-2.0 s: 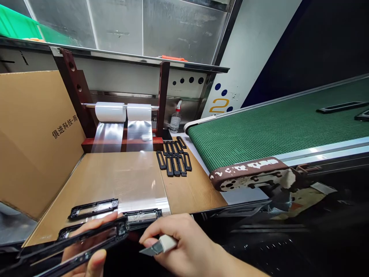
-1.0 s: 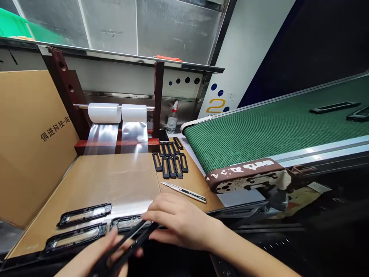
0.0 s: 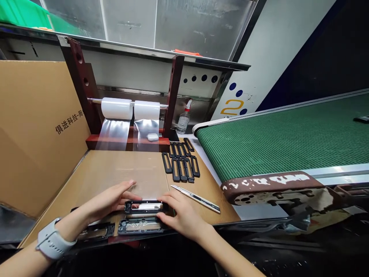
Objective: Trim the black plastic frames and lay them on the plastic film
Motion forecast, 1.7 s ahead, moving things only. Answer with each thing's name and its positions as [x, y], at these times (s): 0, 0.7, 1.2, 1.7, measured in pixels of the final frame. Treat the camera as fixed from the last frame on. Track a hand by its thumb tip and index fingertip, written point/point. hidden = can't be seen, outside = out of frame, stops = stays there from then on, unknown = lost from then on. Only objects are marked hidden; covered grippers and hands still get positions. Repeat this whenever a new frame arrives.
left hand: [134, 179]/[136, 183] [135, 186]/[139, 184] [122, 177]/[122, 168] [112, 222]/[120, 208]
right hand: [160, 214]/[157, 202] [157, 213]/[154, 201] [160, 215]/[162, 202] [163, 235]/[160, 219]

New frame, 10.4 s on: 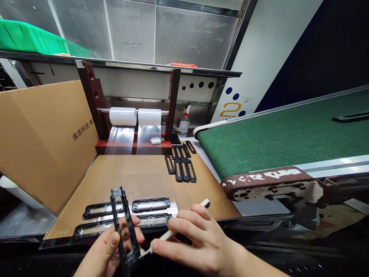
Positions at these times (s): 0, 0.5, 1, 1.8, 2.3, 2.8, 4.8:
white utility knife: [173, 231] [196, 196] [201, 194] stops
black plastic frame: [125, 229] [115, 230] [140, 253] [112, 193] stops
black plastic frame: [191, 171] [191, 171] [191, 171] [191, 171] [191, 171] [191, 171] [126, 198]
left hand: [120, 228]/[136, 217] [110, 233]/[129, 216] unknown
right hand: [168, 240]/[154, 242] [193, 195]/[189, 189] [154, 240]/[146, 225] [127, 197]/[124, 186] [123, 198]/[122, 186] [186, 177]/[185, 168] [166, 202]/[151, 188]

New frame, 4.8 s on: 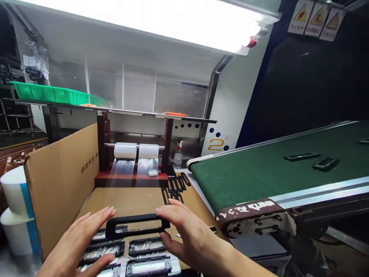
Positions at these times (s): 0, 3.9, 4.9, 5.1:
white utility knife: [211, 229] hidden outside [183, 263]
right hand: [168, 231]/[158, 215] outside/[158, 268] outside/[154, 266] outside/[159, 258]

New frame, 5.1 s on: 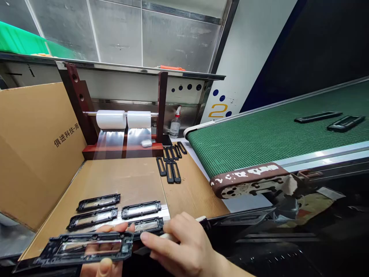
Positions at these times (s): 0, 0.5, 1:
white utility knife: [170, 236] [197, 197] [199, 196]
black plastic frame: hidden [139, 228] [146, 239]
right hand: [158, 248]/[144, 229] [182, 202]/[178, 187] [165, 248]/[163, 222]

